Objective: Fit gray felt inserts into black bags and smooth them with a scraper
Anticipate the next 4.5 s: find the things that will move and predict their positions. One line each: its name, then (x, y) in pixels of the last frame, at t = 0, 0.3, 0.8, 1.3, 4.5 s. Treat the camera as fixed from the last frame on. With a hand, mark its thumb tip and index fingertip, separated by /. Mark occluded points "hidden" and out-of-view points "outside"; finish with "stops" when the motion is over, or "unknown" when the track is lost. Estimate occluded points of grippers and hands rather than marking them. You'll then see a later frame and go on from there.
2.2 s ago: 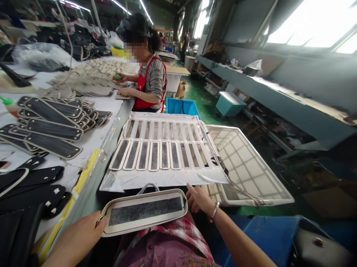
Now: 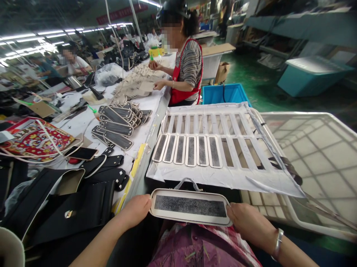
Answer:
right hand: (236, 216)/(232, 219) (233, 212)/(234, 219) (232, 210)/(235, 220) (234, 211)/(235, 219) (223, 206)/(231, 217)

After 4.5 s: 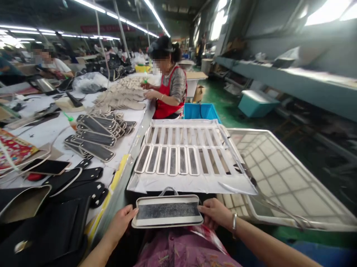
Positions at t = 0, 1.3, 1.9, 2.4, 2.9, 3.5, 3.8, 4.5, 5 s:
gray felt insert with cream border: (168, 211) (185, 219) (171, 213) (172, 213) (167, 213) (167, 212) (171, 212) (163, 212) (161, 212)
black bag with gray loop: (168, 222) (179, 226) (174, 201) (172, 206) (165, 207) (162, 206) (167, 200) (189, 227) (190, 226)
left hand: (139, 207)/(132, 218) (183, 209)/(192, 200) (163, 203)/(175, 200) (158, 207)/(172, 199) (137, 208)/(154, 200) (131, 211)/(143, 205) (139, 209)/(144, 206) (183, 232)/(187, 229) (185, 220)/(187, 221)
right hand: (199, 206)/(205, 214) (198, 211)/(195, 206) (189, 204)/(187, 200) (172, 201)/(168, 202) (156, 201)/(152, 201) (139, 203)/(136, 203) (175, 201)/(168, 198) (201, 228)/(198, 229) (200, 222)/(197, 219)

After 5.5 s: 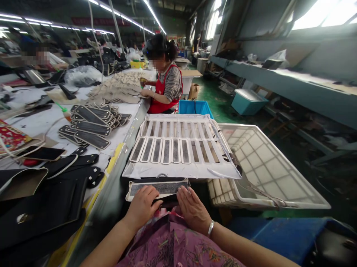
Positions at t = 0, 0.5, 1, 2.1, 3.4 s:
gray felt insert with cream border: (161, 188) (161, 188) (155, 185) (156, 183) (158, 190)
black bag with gray loop: (166, 200) (163, 200) (150, 198) (144, 199) (166, 199)
left hand: (162, 198)/(160, 197) (158, 193)/(157, 196) (142, 193)/(140, 197) (129, 195)/(126, 182) (125, 238)/(133, 230)
right hand: (180, 208)/(176, 195) (171, 206)/(167, 193) (160, 201)/(155, 190) (148, 204)/(145, 185) (118, 187)/(117, 198)

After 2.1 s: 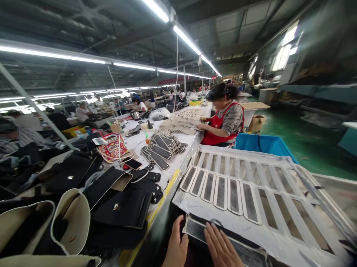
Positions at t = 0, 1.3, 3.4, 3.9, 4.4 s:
gray felt insert with cream border: (215, 236) (227, 251) (212, 237) (212, 235) (194, 232)
black bag with gray loop: (200, 250) outside (220, 229) (219, 229) (214, 238)
yellow plastic scraper: hidden (187, 241) (187, 202) (191, 203) (200, 210)
left hand: (185, 234)/(182, 216) outside (179, 220)/(184, 223) (179, 217)/(184, 220) (184, 218)/(186, 218)
right hand: (205, 261)/(204, 232) (185, 222)/(181, 233) (175, 216)/(181, 216) (175, 214)/(182, 215) (181, 210)/(188, 216)

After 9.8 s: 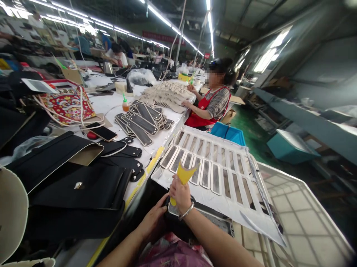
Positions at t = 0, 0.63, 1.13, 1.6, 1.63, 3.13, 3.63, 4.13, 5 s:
gray felt insert with cream border: (206, 220) (201, 210) (206, 219) (207, 218) (210, 218) (206, 213) (205, 215) (206, 216) (218, 219)
black bag with gray loop: (176, 226) (197, 204) (201, 211) (211, 230) (215, 230) (204, 206) (201, 208) (203, 207) (208, 225)
yellow plastic scraper: (181, 182) (166, 183) (179, 190) (174, 195) (181, 195) (237, 221) (238, 224) (239, 231) (273, 217)
left hand: (168, 204)/(172, 191) (165, 199)/(170, 191) (166, 212)/(169, 195) (169, 203)/(171, 193) (169, 203)/(171, 193) (227, 204)/(234, 220) (227, 209)/(227, 224) (231, 214)/(236, 223) (241, 209)/(238, 217)
right hand: (174, 173)/(172, 177) (160, 183)/(160, 182) (171, 186)/(169, 189) (174, 201)/(172, 201) (179, 202)/(177, 204) (228, 206)/(231, 215) (229, 208)/(232, 219) (230, 213)/(232, 224) (280, 208)/(260, 213)

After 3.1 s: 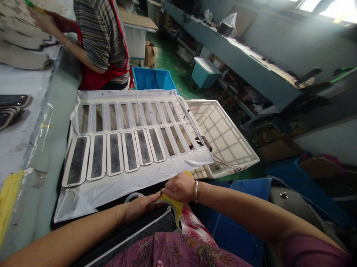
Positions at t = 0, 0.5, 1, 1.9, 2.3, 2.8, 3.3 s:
gray felt insert with cream border: (137, 233) (135, 241) (135, 244) outside (141, 258) (149, 261) (147, 254)
black bag with gray loop: (128, 230) (126, 236) (124, 239) outside (138, 265) (145, 266) outside
yellow plastic scraper: (176, 199) (178, 204) (179, 214) (199, 202) (192, 207) (190, 206) (221, 235)
left hand: (161, 192)/(173, 202) (161, 199)/(168, 213) (164, 208)/(175, 206) (169, 205)/(173, 202) (165, 214)/(171, 215) (170, 216)/(174, 214) (180, 233)/(171, 204)
right hand: (163, 191)/(171, 193) (163, 196)/(172, 198) (165, 203)/(173, 206) (203, 187)/(187, 202) (194, 192)/(178, 210) (188, 187)/(177, 206) (214, 221)/(208, 221)

